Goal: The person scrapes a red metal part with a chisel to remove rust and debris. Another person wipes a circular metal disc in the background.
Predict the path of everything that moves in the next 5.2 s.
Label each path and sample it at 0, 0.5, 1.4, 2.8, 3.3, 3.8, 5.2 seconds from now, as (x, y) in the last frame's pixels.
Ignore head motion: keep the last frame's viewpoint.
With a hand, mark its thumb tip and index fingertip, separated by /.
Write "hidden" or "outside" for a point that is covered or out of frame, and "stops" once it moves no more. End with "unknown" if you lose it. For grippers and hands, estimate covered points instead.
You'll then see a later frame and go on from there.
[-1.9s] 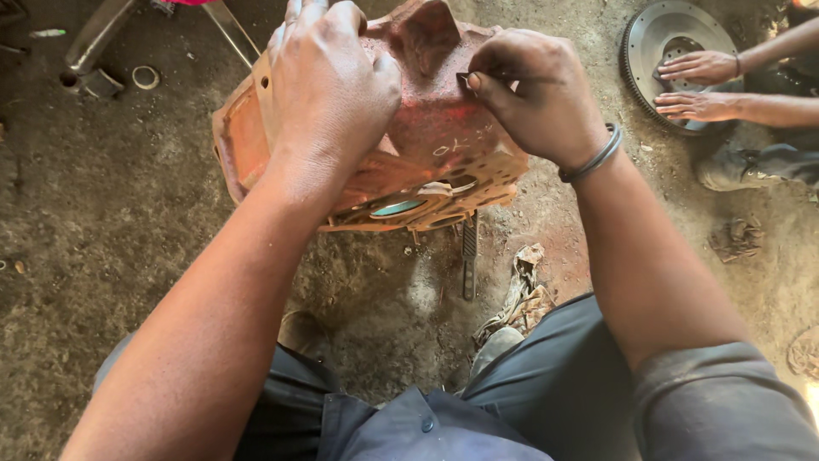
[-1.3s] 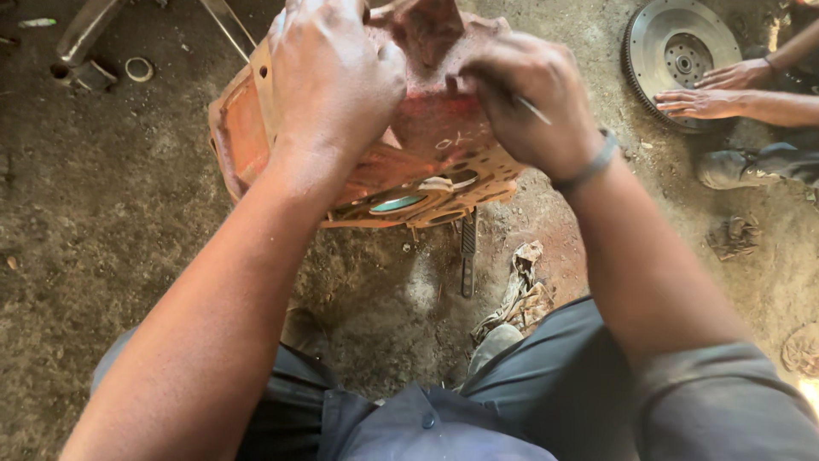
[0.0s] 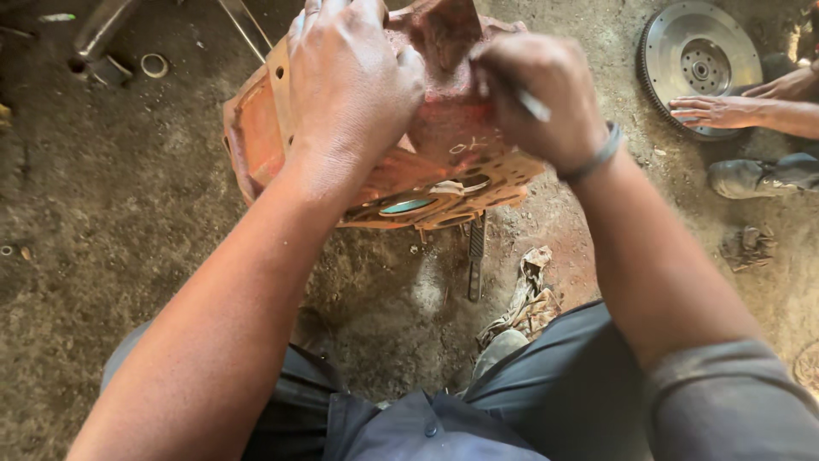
thin flat metal chisel: (514, 91) (497, 94) (509, 87) (499, 40) (512, 42) (503, 53) (516, 43)
left hand: (397, 40)/(380, 21) (396, 38)/(381, 21) (393, 38)/(386, 18) (392, 35)/(383, 12) (394, 38)/(384, 2) (385, 36)/(380, 6) (386, 35)/(383, 10)
right hand: (489, 65)/(482, 76) (481, 79)/(471, 74) (479, 63)/(466, 50) (459, 21)/(450, 7) (467, 16)/outside (457, 31)/(454, 24) (464, 27)/(462, 16)

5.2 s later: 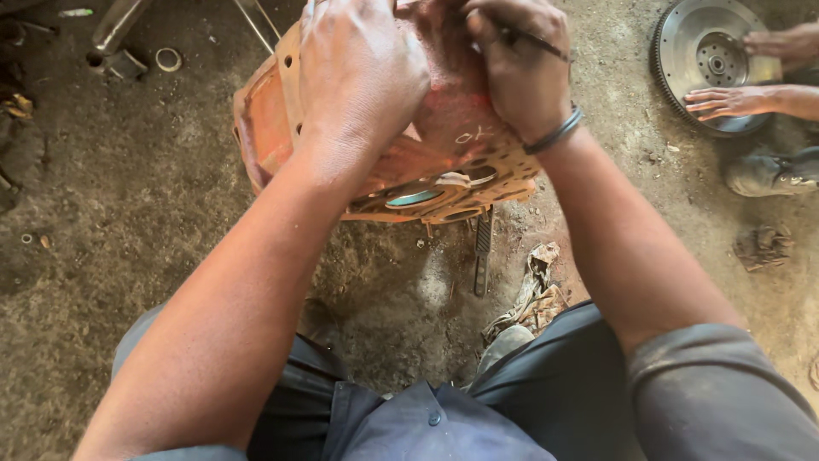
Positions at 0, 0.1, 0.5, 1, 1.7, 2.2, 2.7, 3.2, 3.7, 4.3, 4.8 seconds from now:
thin flat metal chisel: (525, 37) (532, 37) (534, 36) (529, 30) (524, 39) (513, 46) (526, 28) (491, 46) (519, 37) (518, 40) (529, 51)
left hand: (396, 30)/(392, 6) (396, 33)/(389, 13) (395, 36)/(385, 10) (395, 33)/(385, 6) (397, 42)/(379, 32) (395, 32)/(382, 15) (398, 37)/(381, 31) (400, 36)/(382, 33) (394, 36)/(381, 23) (394, 36)/(382, 29) (402, 38)/(386, 24)
right hand: (472, 21)/(471, 11) (470, 29)/(469, 18) (472, 30)/(472, 23) (470, 20)/(471, 12) (474, 29)/(471, 19) (465, 34)/(467, 29) (471, 25)/(473, 18) (452, 32)/(457, 30) (467, 29)/(472, 29) (464, 28)/(467, 26) (470, 29)/(479, 30)

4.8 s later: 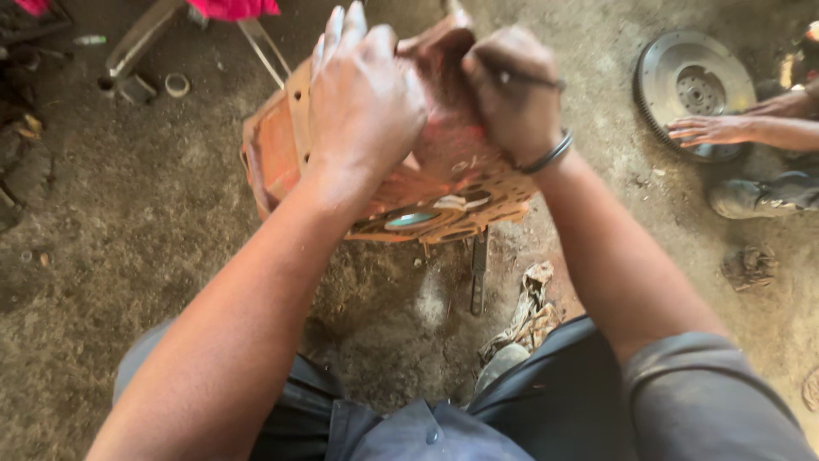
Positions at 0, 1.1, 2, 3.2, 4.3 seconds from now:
thin flat metal chisel: (521, 77) (508, 78) (505, 82) (503, 69) (474, 80)
left hand: (403, 65)/(389, 52) (401, 71)/(393, 56) (401, 72)/(391, 58) (398, 72)/(386, 61) (397, 75)/(385, 70)

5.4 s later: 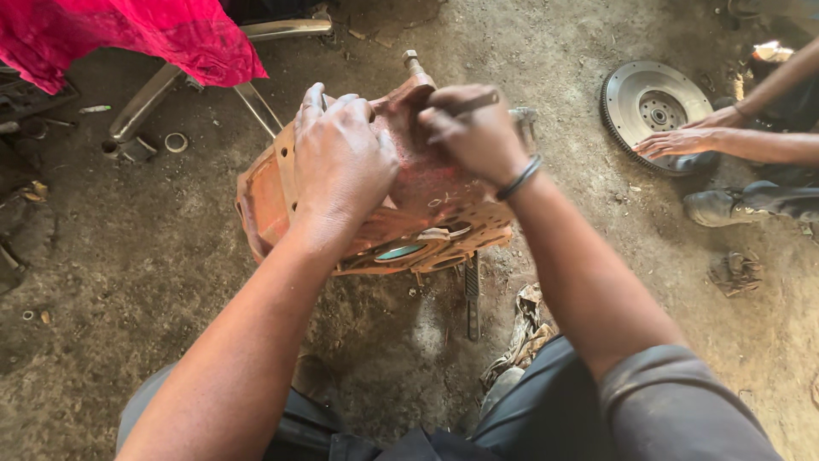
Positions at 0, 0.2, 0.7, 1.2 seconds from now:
thin flat metal chisel: (463, 106) (482, 86) (467, 100) (459, 111)

